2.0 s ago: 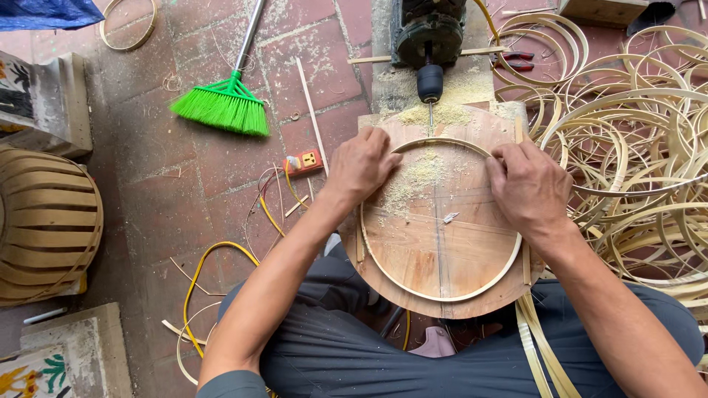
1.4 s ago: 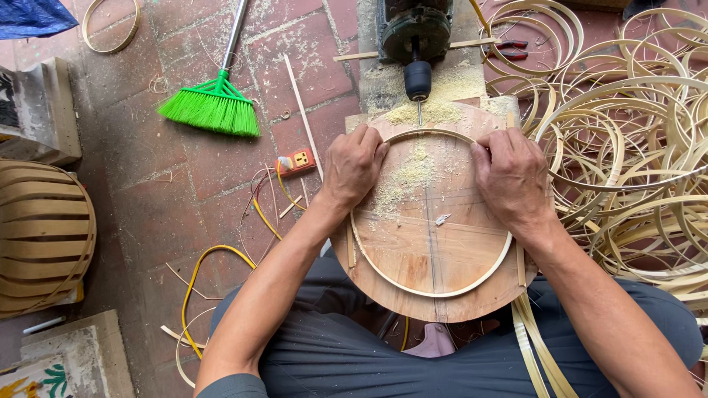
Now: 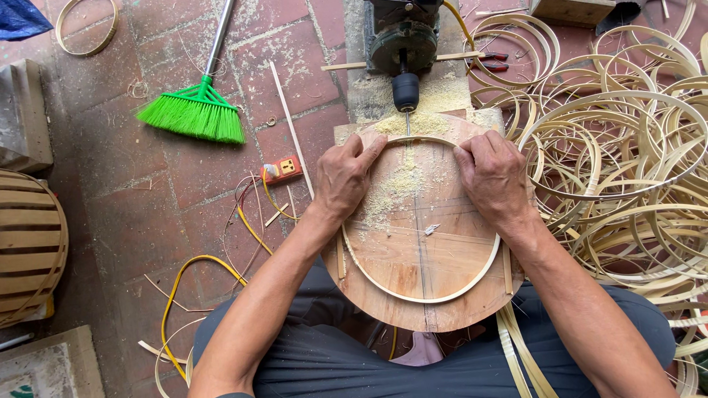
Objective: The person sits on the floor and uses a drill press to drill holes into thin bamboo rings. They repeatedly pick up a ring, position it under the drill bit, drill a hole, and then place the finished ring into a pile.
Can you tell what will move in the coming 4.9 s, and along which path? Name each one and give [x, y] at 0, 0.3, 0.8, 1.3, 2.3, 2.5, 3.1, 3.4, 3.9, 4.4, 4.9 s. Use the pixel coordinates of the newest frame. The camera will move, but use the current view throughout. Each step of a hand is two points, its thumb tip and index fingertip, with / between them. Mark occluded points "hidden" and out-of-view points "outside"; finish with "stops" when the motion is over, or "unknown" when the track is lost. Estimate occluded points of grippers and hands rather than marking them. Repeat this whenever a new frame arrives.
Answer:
thin bamboo ring: [420, 219] [421, 220] [427, 241] [434, 226] [422, 218] [421, 218] [418, 220] [417, 220] [416, 219] [413, 248] [421, 228]
left hand: [366, 156]/[385, 137] [364, 156]/[384, 138] [370, 170]/[383, 156] [382, 166]/[377, 155] [383, 151]/[370, 150] [383, 151]/[368, 153] [381, 151]/[367, 153] [380, 151]/[366, 153] [379, 149]/[362, 152] [366, 178]/[355, 179] [391, 155]/[376, 150]
right hand: [456, 151]/[467, 154] [457, 151]/[467, 153] [476, 188]/[491, 163] [463, 171]/[472, 153] [466, 157]/[476, 155] [464, 159]/[475, 159] [461, 157]/[473, 159] [460, 156]/[471, 159] [460, 154]/[470, 157] [466, 206]/[483, 175] [469, 178]/[480, 166]

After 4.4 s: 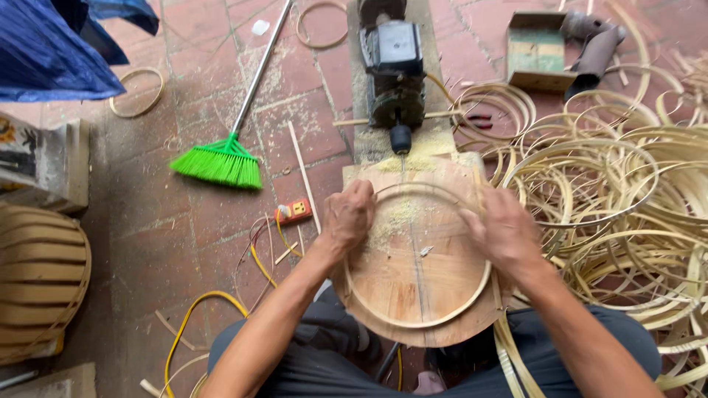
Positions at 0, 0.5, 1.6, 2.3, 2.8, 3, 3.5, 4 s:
thin bamboo ring: [417, 254] [423, 238] [421, 231] [415, 232] [417, 241] [419, 249] [465, 270] hidden
left hand: [375, 195]/[366, 195] [396, 175]/[384, 170] [382, 172]/[377, 171] [375, 177]/[379, 165] [382, 182]/[385, 172] [386, 184]/[389, 177] [422, 195]/[428, 185] [525, 370]/[553, 366]
right hand: [461, 215]/[474, 189] [462, 193]/[471, 183] [452, 174]/[462, 176] [449, 174]/[457, 177] [450, 183]/[460, 185] [451, 191]/[459, 195] [538, 246]/[530, 241] outside

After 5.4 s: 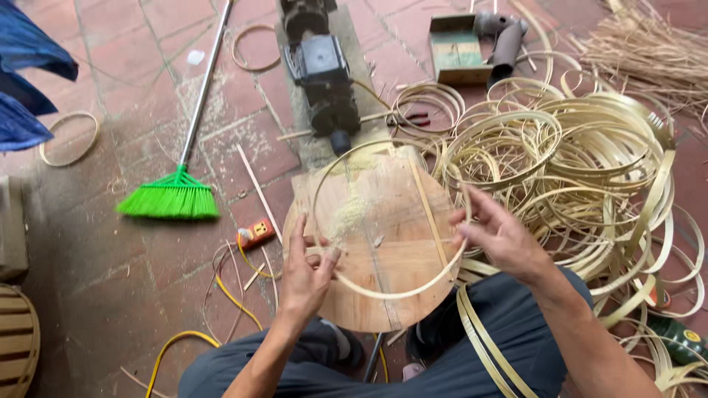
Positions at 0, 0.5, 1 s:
thin bamboo ring: [391, 219] [379, 242] [377, 236]
left hand: [335, 252]/[302, 215] [321, 203]/[315, 184] [337, 192]/[331, 184]
right hand: [468, 218]/[459, 186] [436, 206]/[431, 187] [400, 178]/[404, 176]

